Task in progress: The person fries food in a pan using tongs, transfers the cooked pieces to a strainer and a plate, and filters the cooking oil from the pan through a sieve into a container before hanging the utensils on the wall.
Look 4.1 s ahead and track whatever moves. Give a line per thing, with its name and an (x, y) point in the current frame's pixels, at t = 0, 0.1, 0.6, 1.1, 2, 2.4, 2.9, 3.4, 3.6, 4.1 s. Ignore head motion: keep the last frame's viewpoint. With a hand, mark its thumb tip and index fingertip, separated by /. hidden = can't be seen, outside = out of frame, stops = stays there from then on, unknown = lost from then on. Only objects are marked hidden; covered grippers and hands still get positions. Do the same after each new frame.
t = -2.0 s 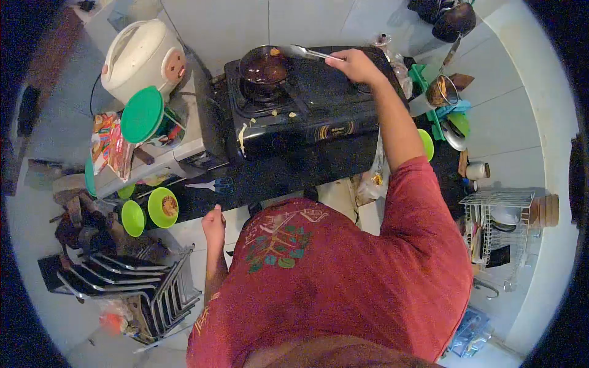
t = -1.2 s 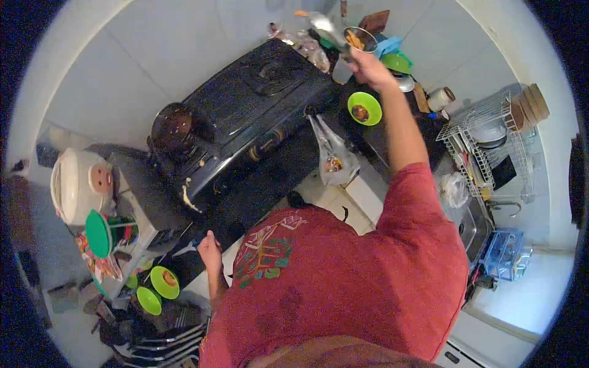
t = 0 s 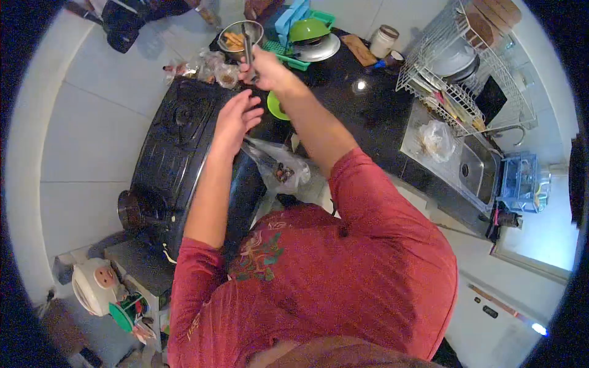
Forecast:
metal tongs with black grips: (248, 53) (246, 53) (242, 49) (243, 50) (239, 54) (248, 56) (244, 62) (233, 54) (234, 60) (232, 69)
left hand: (245, 96)/(251, 93) (244, 83)/(254, 84) (225, 76)/(236, 82) (216, 86)/(220, 92) (188, 270)/(196, 268) (184, 287)/(192, 286) (179, 303)/(186, 302) (183, 313)/(191, 313) (180, 305)/(187, 304) (173, 260)/(183, 260)
right hand: (254, 45)/(242, 59) (255, 44)/(241, 56) (244, 43)/(230, 58) (235, 45)/(222, 58) (233, 60)/(225, 62) (242, 57)/(231, 64) (235, 69)/(228, 76) (228, 66)/(226, 76) (228, 70)/(227, 77) (230, 81)/(228, 88)

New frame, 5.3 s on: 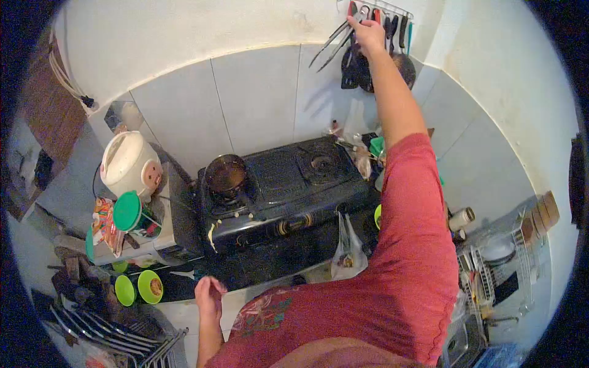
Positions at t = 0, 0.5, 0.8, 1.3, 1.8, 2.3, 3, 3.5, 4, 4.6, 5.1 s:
metal tongs with black grips: (333, 44) (329, 29) (332, 26) (338, 25) (334, 39) stops
left hand: (206, 278)/(214, 283) (218, 270)/(225, 273) (223, 264)/(232, 267) (230, 272)/(240, 275) (241, 269)/(252, 270) (247, 291)/(282, 286) (225, 331)/(260, 336) (242, 333)/(273, 339) (351, 269)/(369, 274) (393, 237)/(402, 242) (405, 233)/(414, 237)
right hand: (347, 19)/(358, 25) (333, 2)/(342, 3) (339, 5)/(341, 9) (343, 7)/(346, 10) (337, 10)/(331, 11) (356, 130)/(351, 130) outside outside (441, 319)/(431, 323) (446, 286)/(441, 288) (433, 300)/(427, 301)

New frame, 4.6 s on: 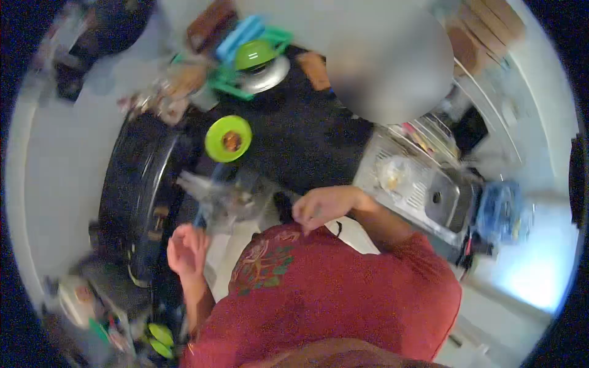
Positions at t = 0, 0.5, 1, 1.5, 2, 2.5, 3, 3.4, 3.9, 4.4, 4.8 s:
round stainless steel plate: (437, 101) (437, 101) (437, 101) (437, 101) (437, 101) (437, 101) (437, 101) (443, 102) (461, 148) (467, 219) (463, 269)
left hand: (168, 239)/(187, 228) (172, 227)/(190, 216) (161, 257)/(175, 245) (164, 274)/(174, 261) (168, 237)/(179, 226) (184, 188)/(200, 182) (174, 218)/(190, 213) (157, 227)/(170, 220) (158, 209)/(172, 203) (186, 190)/(202, 186) (194, 195)/(211, 192)
right hand: (310, 232)/(308, 233) (309, 249)/(306, 247) (259, 208)/(258, 210) (235, 159)/(235, 165) (276, 148)/(274, 150) (334, 197)/(330, 193) (449, 113)/(453, 110) (440, 105)/(438, 104) (462, 170)/(465, 164) (482, 254)/(484, 241) (462, 272)/(464, 273)

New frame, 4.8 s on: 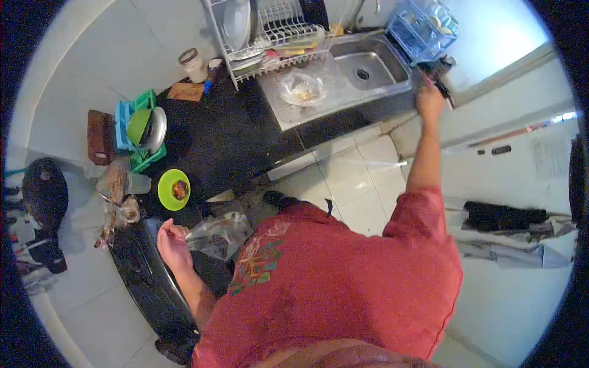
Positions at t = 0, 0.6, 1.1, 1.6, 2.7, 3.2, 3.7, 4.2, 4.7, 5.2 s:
round stainless steel plate: (421, 85) (272, 124) (224, 152) (205, 129) (179, 177) (192, 240) (206, 187) (218, 135) stops
left hand: (160, 230)/(169, 219) (187, 199)/(206, 184) (204, 171)/(202, 164) (174, 153)/(164, 135) (169, 201)/(181, 195) (194, 286)/(197, 270) (204, 294)/(201, 288) (130, 259)/(131, 252) (140, 270)/(141, 264) (173, 306)/(176, 299)
right hand: (423, 88)/(428, 88) (310, 153)/(299, 150) (266, 166)/(248, 150) (233, 123)/(213, 119) (143, 121)/(129, 85) (151, 173)/(146, 164) (229, 196)/(220, 194) (232, 148)/(223, 151) (236, 148)/(229, 145) (130, 222)/(129, 227)

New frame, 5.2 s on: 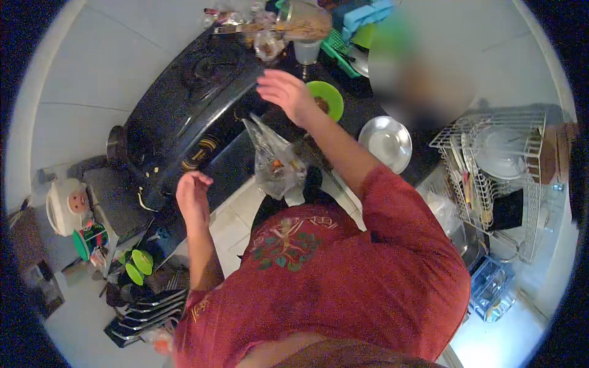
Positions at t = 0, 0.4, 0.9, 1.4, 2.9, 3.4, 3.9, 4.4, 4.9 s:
wire mesh strainer with handle: (305, 20) (296, 18) (306, 20) (308, 20) (303, 32) (403, 144) stops
batch of golden fried food pieces: (304, 29) (298, 25) (305, 25) (310, 25) (311, 34) (404, 146) (401, 148) (406, 143) (387, 152)
left hand: (189, 177)/(199, 175) (172, 215)/(181, 213) (157, 219)/(167, 218) (160, 218)/(167, 217) (158, 205)/(166, 206) (198, 192)/(207, 194) (251, 199)/(259, 202) (270, 201)/(278, 203) unknown
right hand: (277, 78)/(266, 73) (244, 26)/(243, 25) (245, 24)/(245, 23) (235, 36)/(238, 35) (272, 92)/(261, 97) (374, 195)/(370, 193) (387, 193)/(390, 190) (389, 198)/(400, 193) (387, 200)/(400, 195)

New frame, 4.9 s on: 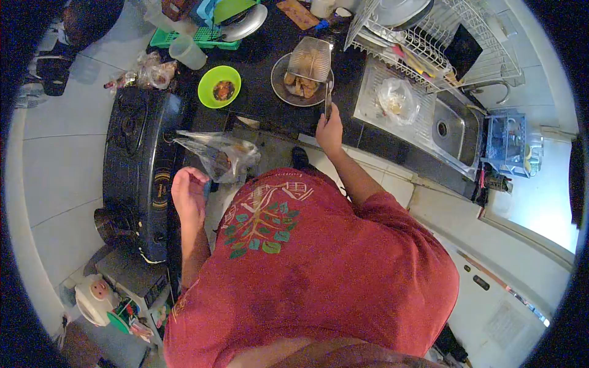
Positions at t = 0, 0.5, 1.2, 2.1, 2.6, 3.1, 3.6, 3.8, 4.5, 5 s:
wire mesh strainer with handle: (309, 60) (312, 58) (315, 48) (309, 52) (259, 68) (87, 160) (45, 146) (42, 144) (48, 115) (51, 108)
right hand: (324, 115)/(334, 103) (325, 116)/(335, 105) (326, 108)/(336, 98) (350, 103)/(342, 100) (298, 63)/(303, 56) (50, 102)/(54, 98) unknown

